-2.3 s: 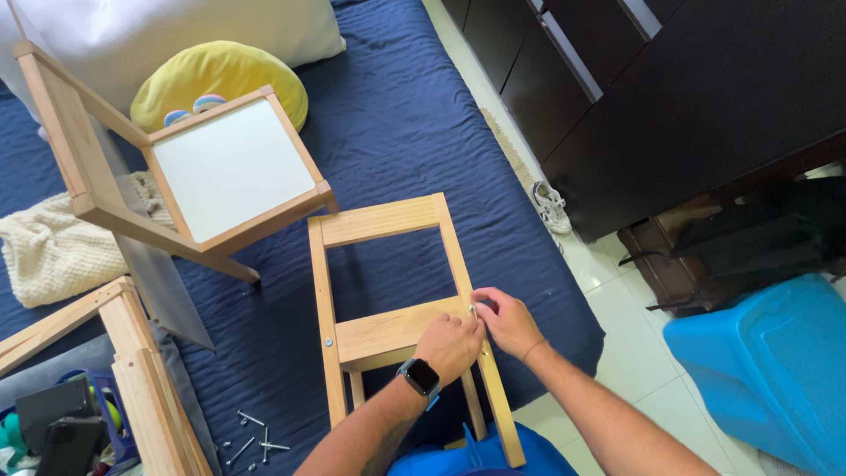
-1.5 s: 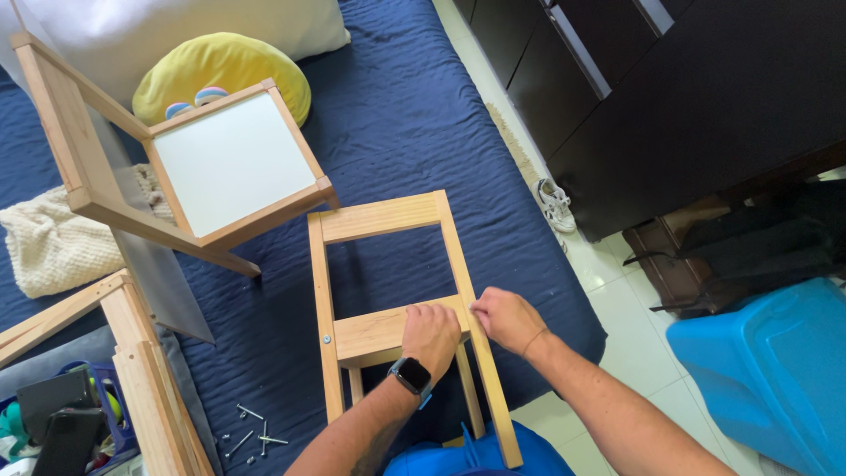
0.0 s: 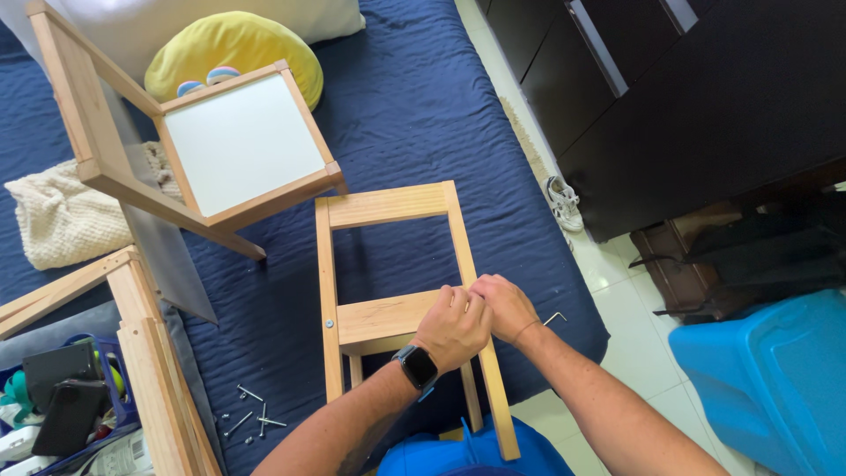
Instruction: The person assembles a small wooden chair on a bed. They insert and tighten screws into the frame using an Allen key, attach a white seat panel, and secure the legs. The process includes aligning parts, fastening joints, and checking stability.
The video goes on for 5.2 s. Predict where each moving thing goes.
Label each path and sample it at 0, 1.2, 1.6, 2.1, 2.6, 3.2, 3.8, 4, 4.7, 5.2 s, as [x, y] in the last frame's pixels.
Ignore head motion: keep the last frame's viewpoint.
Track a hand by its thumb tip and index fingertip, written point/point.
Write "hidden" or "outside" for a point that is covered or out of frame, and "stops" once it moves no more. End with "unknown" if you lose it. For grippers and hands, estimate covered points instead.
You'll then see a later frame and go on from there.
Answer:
left hand: [478, 320]/[474, 307] [460, 332]/[456, 319] [441, 313]/[432, 299] [461, 327]/[460, 308] [463, 332]/[468, 301] stops

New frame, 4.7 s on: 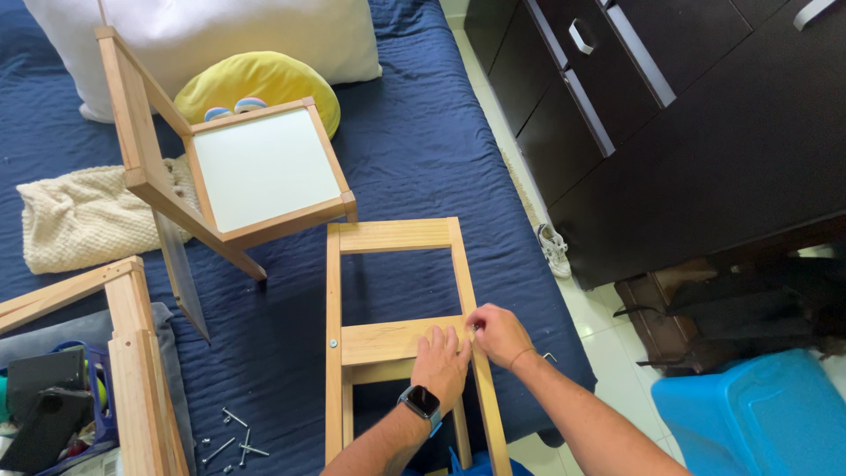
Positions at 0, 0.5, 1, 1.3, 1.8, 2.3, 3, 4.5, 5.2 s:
left hand: [460, 366]/[466, 336] [461, 367]/[465, 339] [461, 368]/[466, 336] [459, 367]/[462, 339] [458, 367]/[461, 340] [449, 343]/[445, 343] [488, 338]/[487, 317] [457, 365]/[462, 340] [460, 368]/[463, 342]

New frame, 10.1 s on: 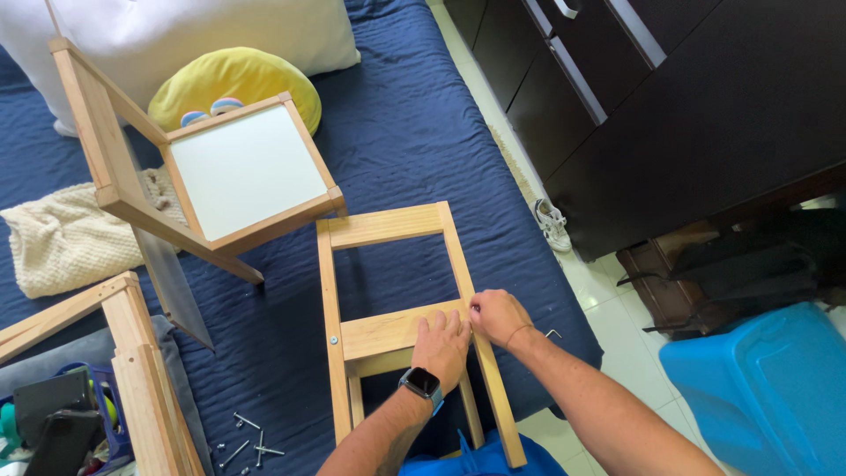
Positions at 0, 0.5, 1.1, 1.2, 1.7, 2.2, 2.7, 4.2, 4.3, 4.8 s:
long silver screw: [471, 311] [472, 308] [475, 308] [474, 307] [473, 314] [472, 309] [474, 312] [468, 293] [470, 298] [457, 326]
left hand: [460, 347]/[464, 320] [460, 347]/[465, 319] [458, 350]/[463, 323] [458, 350]/[463, 322] [460, 349]/[467, 319] [461, 348]/[467, 319] [461, 349]/[466, 321] [463, 345]/[456, 312] [468, 329]/[448, 297] [442, 332]/[448, 324]
right hand: [470, 305]/[471, 305] [472, 307]/[475, 306] [472, 296]/[481, 295] [471, 302]/[484, 306] [476, 316]/[472, 310] [472, 306]/[477, 304] [480, 311]/[472, 308] [486, 293]/[484, 287] [494, 302]/[490, 296] [488, 333]/[491, 317]

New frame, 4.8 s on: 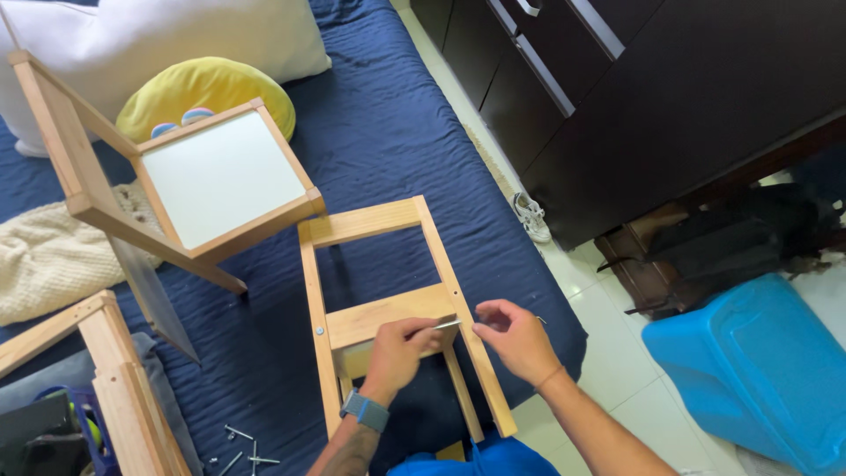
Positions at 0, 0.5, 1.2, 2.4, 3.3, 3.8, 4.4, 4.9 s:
long silver screw: [447, 324] [415, 365] outside [293, 431] stops
metal Allen key: [542, 320] [542, 320] [542, 320] [542, 320] [536, 329] [513, 340] [420, 391] [379, 335]
left hand: [431, 330]/[437, 322] [403, 392]/[408, 378] outside [395, 431]/[391, 416] [568, 408]/[567, 397] [540, 383]/[500, 359] [425, 419]/[438, 423] [349, 370]/[311, 358]
right hand: [477, 328]/[479, 312] [453, 396]/[450, 369] outside/[347, 463] [465, 379]/[461, 364] [535, 324]/[534, 331] [520, 341]/[524, 343] [413, 380]/[398, 371] [368, 347]/[364, 336]

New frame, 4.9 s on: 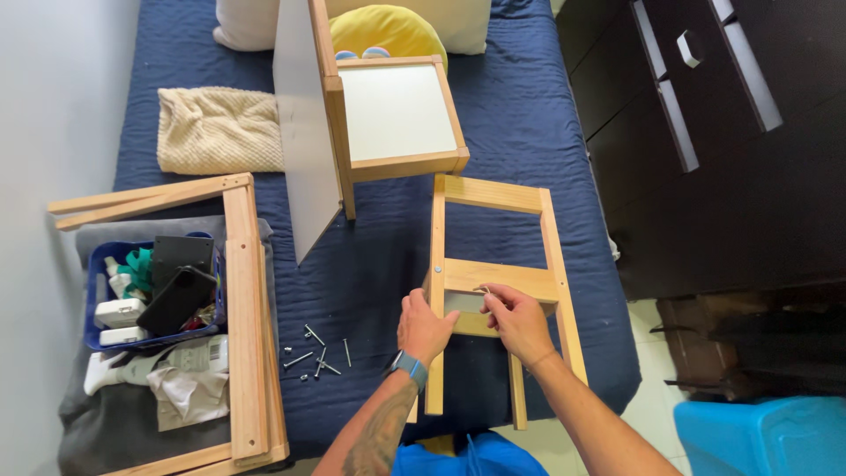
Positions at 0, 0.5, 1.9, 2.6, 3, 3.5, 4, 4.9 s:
long silver screw: [438, 268] [438, 268] [437, 299] [440, 297] [439, 296] [439, 295] [437, 296] [429, 273]
metal Allen key: [485, 292] [461, 273] [444, 301] [445, 299] [446, 297] [446, 296] [445, 297] [427, 264]
left hand: [456, 311]/[422, 290] [446, 303]/[427, 282] [452, 328]/[428, 311] [453, 327]/[429, 311] [453, 326]/[430, 311] [453, 318]/[428, 295] [450, 325]/[423, 295] [450, 325]/[426, 289]
right hand: [487, 296]/[481, 286] [467, 273]/[465, 274] [443, 301]/[444, 297] [442, 294]/[447, 293] [448, 298]/[444, 293] [459, 305]/[448, 294] [460, 309]/[448, 292] [442, 269]/[432, 268]

